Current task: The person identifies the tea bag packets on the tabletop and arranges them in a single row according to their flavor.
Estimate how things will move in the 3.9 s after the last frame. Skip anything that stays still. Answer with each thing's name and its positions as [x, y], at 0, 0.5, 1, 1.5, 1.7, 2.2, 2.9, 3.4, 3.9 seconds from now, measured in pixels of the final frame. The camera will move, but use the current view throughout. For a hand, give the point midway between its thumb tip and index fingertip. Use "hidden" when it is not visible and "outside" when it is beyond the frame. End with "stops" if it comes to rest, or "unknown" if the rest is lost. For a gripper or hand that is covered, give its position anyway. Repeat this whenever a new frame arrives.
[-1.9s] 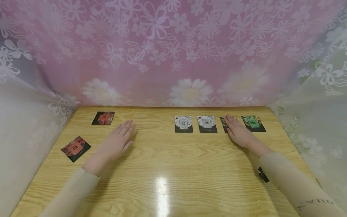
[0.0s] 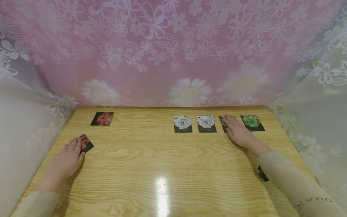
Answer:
red and black tea bag packet: [79, 146] [91, 141] [107, 137] [124, 132] [130, 130] [146, 125] [158, 124] stops
left hand: [88, 145] [99, 142] [115, 138] [131, 133] [137, 131] [152, 126] [165, 125] stops

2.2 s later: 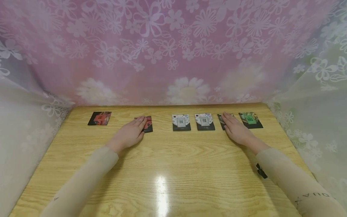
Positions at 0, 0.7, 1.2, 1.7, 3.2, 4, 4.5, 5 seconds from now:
red and black tea bag packet: [144, 124] [156, 123] stops
red and black tea bag packet: [100, 118] [100, 118] [100, 118] [100, 118] [100, 118] [100, 119] [107, 122] [118, 128]
left hand: [150, 125] [163, 124] [165, 124] [164, 123] [112, 116] [109, 116] [115, 120] [126, 126]

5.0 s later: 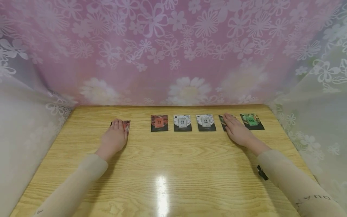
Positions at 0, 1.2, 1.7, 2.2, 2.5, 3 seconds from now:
red and black tea bag packet: [120, 128] [125, 131] [127, 132] [130, 127] hidden hidden
left hand: [128, 125] [131, 130] [136, 131] [140, 125] unknown

